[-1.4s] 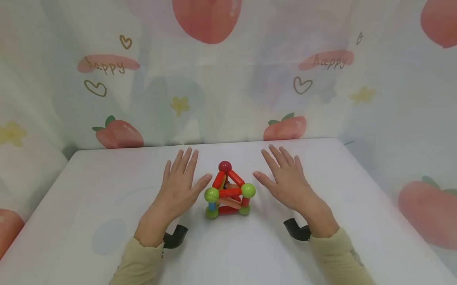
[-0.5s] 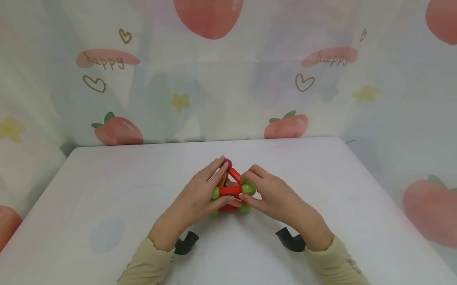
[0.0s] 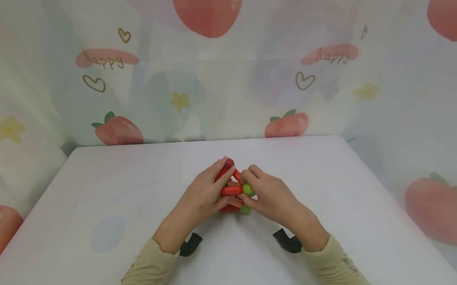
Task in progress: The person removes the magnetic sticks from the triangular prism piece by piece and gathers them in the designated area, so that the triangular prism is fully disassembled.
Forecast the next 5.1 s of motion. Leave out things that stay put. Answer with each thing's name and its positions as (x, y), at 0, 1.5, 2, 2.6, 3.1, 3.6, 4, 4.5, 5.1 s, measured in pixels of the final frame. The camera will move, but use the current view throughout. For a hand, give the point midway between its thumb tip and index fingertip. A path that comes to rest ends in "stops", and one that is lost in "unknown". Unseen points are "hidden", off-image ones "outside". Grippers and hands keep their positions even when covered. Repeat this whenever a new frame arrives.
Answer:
green magnetic ball: (248, 189) (254, 183) (265, 174) (265, 171) (272, 164) (275, 158) (271, 157) (268, 157) (264, 155)
left hand: (242, 182) (239, 192) (243, 188) (243, 178) (241, 173) (238, 172) (237, 172) (235, 170) (232, 169)
right hand: (250, 192) (257, 185) (266, 177) (270, 171) (277, 165) (280, 160) (277, 159) (275, 158) (270, 156)

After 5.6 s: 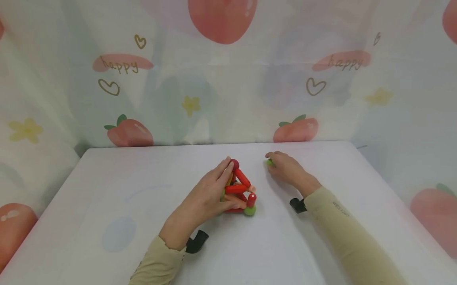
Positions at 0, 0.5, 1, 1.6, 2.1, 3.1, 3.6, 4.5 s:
short red magnetic stick: (236, 188) (236, 188) (236, 188) (236, 188) (236, 190) (235, 191) (242, 184) (262, 171)
right hand: (277, 162) (280, 158) (282, 162) (267, 171) (243, 188) (240, 192) (248, 186) (265, 172)

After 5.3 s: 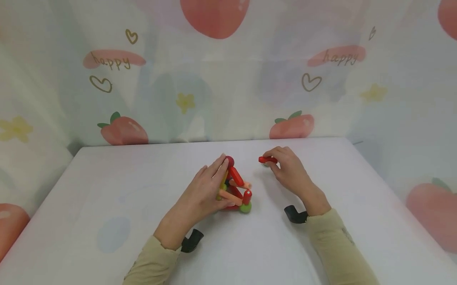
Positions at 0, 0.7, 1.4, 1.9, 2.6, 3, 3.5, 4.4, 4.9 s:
short red magnetic stick: (268, 159) (270, 167) (269, 170) stops
right hand: (273, 161) (275, 167) (278, 170) (280, 175) (280, 167) (268, 165) (243, 176) (241, 175) (244, 170)

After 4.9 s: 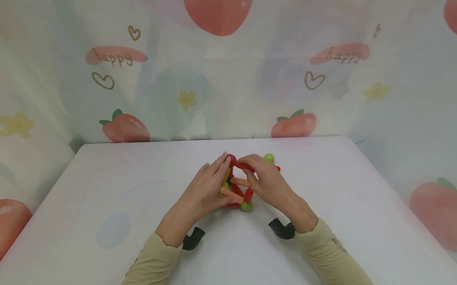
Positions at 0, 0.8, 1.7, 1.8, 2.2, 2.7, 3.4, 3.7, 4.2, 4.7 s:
short red magnetic stick: (244, 166) (260, 162) (269, 161) (270, 161) (272, 162) (272, 167) (272, 172) (273, 173) (278, 171) (278, 171)
right hand: (246, 169) (263, 163) (271, 163) (272, 163) (275, 164) (278, 168) (277, 173) (280, 172) (283, 170) (262, 170)

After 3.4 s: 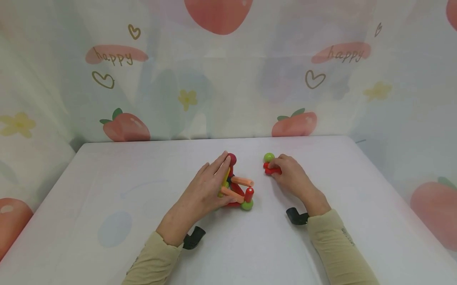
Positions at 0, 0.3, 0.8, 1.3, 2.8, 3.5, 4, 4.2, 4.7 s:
long peach magnetic stick: (243, 181) (243, 181) (243, 181) (243, 181) (243, 179) (245, 176) (252, 168) (256, 166) (260, 163)
right hand: (278, 173) (281, 172) (283, 169) (262, 170) (251, 181) (253, 177) (262, 168) (266, 167) (270, 166)

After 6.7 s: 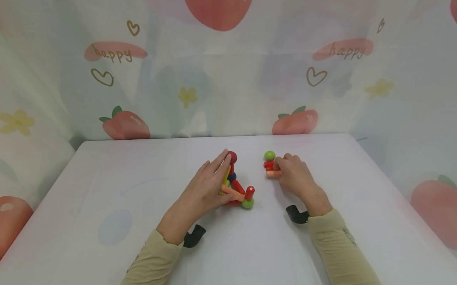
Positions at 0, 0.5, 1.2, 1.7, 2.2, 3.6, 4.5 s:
short red magnetic stick: (249, 193) (249, 193) (249, 193) (249, 192) (249, 194) (260, 181) (272, 176)
right hand: (286, 174) (284, 174) (265, 177) (254, 199) (252, 200) (267, 187) (278, 179)

